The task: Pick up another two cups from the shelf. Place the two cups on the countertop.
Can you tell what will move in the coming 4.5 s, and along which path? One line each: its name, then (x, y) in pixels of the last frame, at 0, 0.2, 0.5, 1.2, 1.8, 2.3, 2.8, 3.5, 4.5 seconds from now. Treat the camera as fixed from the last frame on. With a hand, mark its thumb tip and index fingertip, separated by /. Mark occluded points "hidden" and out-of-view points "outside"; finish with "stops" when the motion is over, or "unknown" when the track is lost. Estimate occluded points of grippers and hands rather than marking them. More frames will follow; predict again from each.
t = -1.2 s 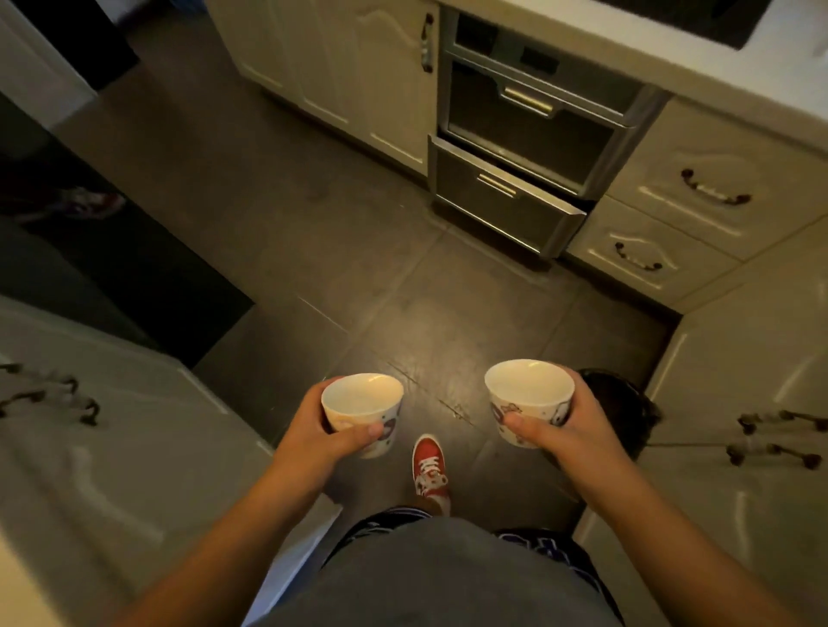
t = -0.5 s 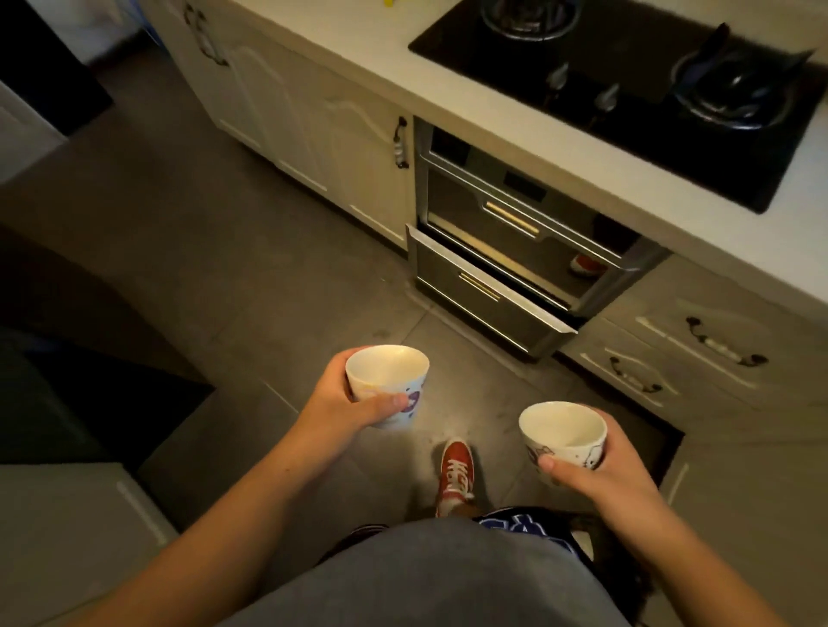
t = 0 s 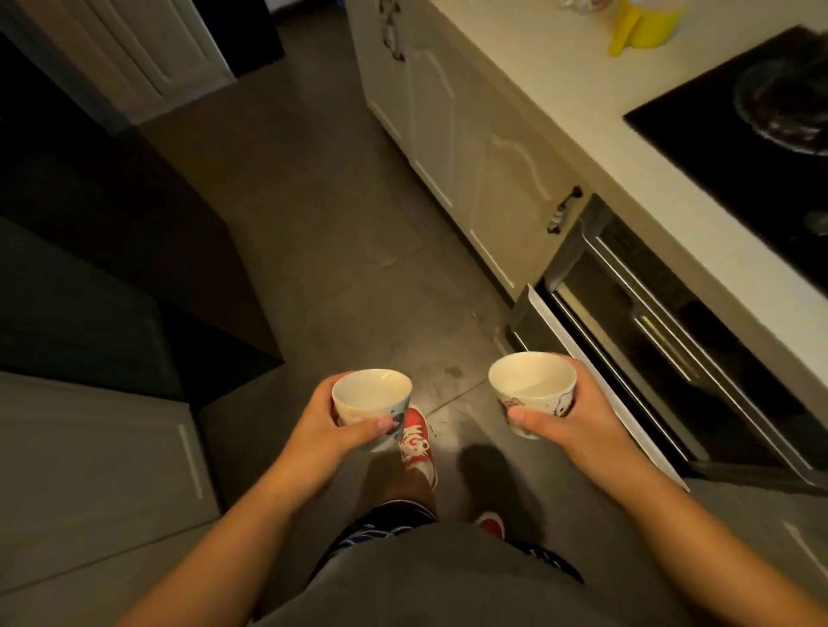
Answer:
white patterned ceramic cup: (373, 405) (336, 321) (358, 216) (385, 55) outside outside outside outside outside
white cup with cartoon drawings: (532, 390) (482, 309) (502, 244) (501, 80) (531, 7) (572, 4) (588, 6) (593, 17) (590, 10)
left hand: (389, 425)/(365, 376) (356, 336)/(333, 301) (371, 225)/(357, 198) (399, 53)/(384, 54) outside outside (537, 2)/outside (538, 18)/outside (541, 24)/outside
right hand: (511, 418)/(536, 357) (459, 334)/(483, 283) (478, 266)/(503, 226) (483, 92)/(500, 73) (508, 19)/outside (544, 5)/(592, 2) (557, 3)/(610, 5) (558, 21)/(617, 12) (558, 15)/(616, 2)

